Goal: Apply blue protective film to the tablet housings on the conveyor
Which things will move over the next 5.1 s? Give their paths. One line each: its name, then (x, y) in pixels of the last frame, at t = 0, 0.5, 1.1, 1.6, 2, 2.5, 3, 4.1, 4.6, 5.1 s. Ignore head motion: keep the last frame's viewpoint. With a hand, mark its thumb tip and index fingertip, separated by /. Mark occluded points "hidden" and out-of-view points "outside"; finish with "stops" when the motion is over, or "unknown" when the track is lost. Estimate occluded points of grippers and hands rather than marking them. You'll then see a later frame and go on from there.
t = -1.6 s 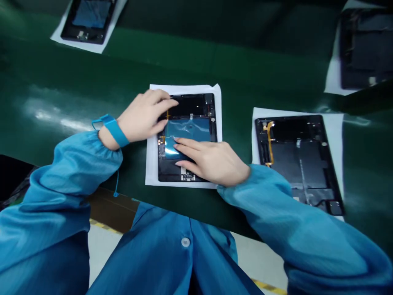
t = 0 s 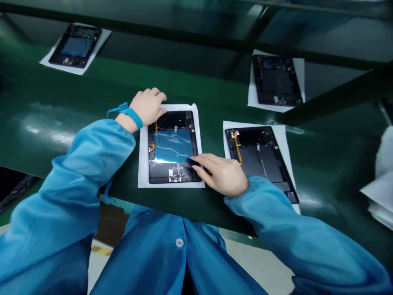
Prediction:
black tablet housing on white sheet: (174, 147) (149, 140) (143, 40) (72, 77) stops
blue protective film sheet: (173, 146) (147, 134) (139, 34) (132, 34) stops
black tablet housing on white sheet: (276, 80) (276, 80) (276, 80) (246, 62) (220, 46) (242, 149) (260, 160) (225, 141) stops
plastic-wrapped pack of blue films: hidden hidden hidden hidden hidden hidden hidden (127, 150) (144, 156) (143, 155)
left hand: (163, 111)/(161, 102) (137, 105)/(134, 110) (132, 103)/(130, 95) (134, 102)/(133, 94) (132, 94)/(134, 89) unknown
right hand: (194, 166)/(191, 158) (174, 146)/(174, 139) (183, 72)/(189, 72) unknown

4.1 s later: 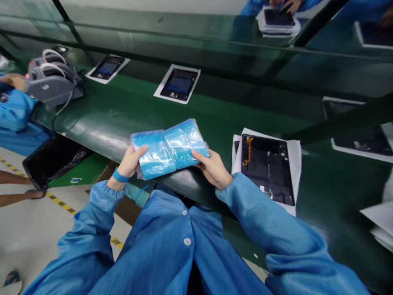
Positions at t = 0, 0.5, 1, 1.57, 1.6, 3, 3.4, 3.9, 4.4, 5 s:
plastic-wrapped pack of blue films: (170, 149) (181, 157) (181, 156) (183, 152) (183, 152) (182, 143) (182, 144) (182, 144) (182, 144) (178, 147)
left hand: (150, 147)/(148, 145) (156, 146)/(152, 152) (161, 159)/(162, 152) (157, 163)/(159, 155) (158, 164)/(158, 156) (162, 156)/(158, 160) (163, 157)/(159, 159) (166, 158)/(161, 161) (169, 154)/(163, 158) (172, 158)/(163, 158)
right hand: (193, 150)/(193, 147) (197, 168)/(202, 171) (198, 166)/(204, 173) (199, 157)/(207, 163) (200, 155)/(208, 161) (156, 146)/(154, 144) (154, 148)/(153, 146) (152, 148)/(153, 146) (155, 147)/(154, 145) (160, 146)/(156, 143)

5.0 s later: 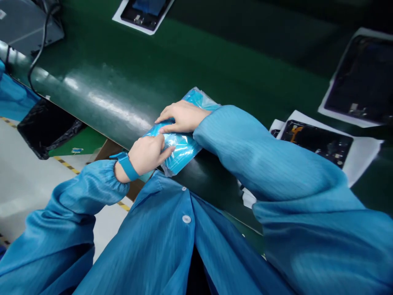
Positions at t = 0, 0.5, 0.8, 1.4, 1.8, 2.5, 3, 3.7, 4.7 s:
plastic-wrapped pack of blue films: (183, 131) (177, 133) (175, 135) (175, 138) (172, 140) (176, 140) (170, 143) (176, 145) (170, 147)
left hand: (171, 149)/(160, 147) (174, 141)/(168, 146) (176, 153)/(169, 158) (175, 148)/(164, 152) (178, 142)/(172, 147) (178, 142)/(165, 140) (182, 136)/(173, 145) (179, 155)/(172, 157) (183, 159)/(172, 163)
right hand: (158, 131)/(153, 124) (154, 133)/(152, 127) (153, 141)/(151, 130) (158, 136)/(152, 127) (157, 136)/(151, 128) (166, 123)/(163, 113) (159, 126)/(164, 119) (184, 99)/(179, 104) (177, 160)/(185, 157)

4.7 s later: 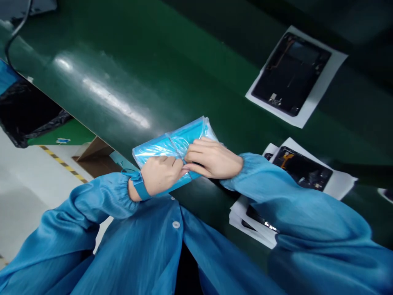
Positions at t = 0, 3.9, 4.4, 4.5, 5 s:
black tablet housing on white sheet: (290, 74) (271, 88) (303, 199) (302, 198) (286, 193)
plastic-wrapped pack of blue films: (176, 153) (184, 164) (182, 156) stops
left hand: (188, 167)/(175, 169) (238, 92)/(235, 82) (175, 161)/(168, 155) (175, 163)/(168, 160) (176, 165)/(174, 166)
right hand: (183, 168)/(189, 164) (307, 116)/(278, 132) (304, 229)/(310, 249) (306, 233)/(307, 253) (265, 233)/(250, 243)

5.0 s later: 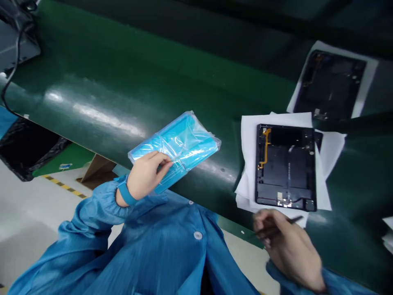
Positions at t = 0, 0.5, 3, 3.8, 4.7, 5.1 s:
black tweezers: (279, 227) (199, 165) hidden hidden hidden hidden
left hand: (171, 162)/(170, 164) (169, 159)/(167, 164) (129, 180)/(133, 190) (141, 182)/(136, 191) (158, 188)/(153, 190) (161, 198)/(155, 204)
right hand: (272, 209)/(261, 223) (185, 162)/(188, 162) (201, 234)/(200, 227) (148, 176)/(142, 160) (143, 170)/(142, 157) (141, 165)/(139, 158)

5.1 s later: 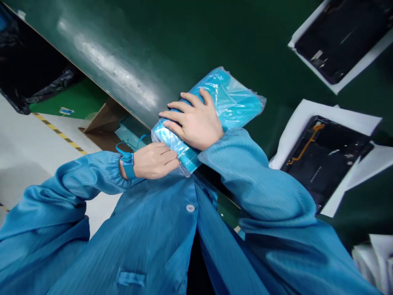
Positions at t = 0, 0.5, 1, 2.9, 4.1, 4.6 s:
left hand: (179, 163)/(169, 168) (186, 161)/(173, 160) (188, 156)/(177, 153) (185, 161)/(177, 160) (180, 161)/(177, 166) (177, 163)/(176, 167)
right hand: (164, 122)/(161, 115) (177, 119)/(171, 110) (170, 134)/(164, 116) unknown

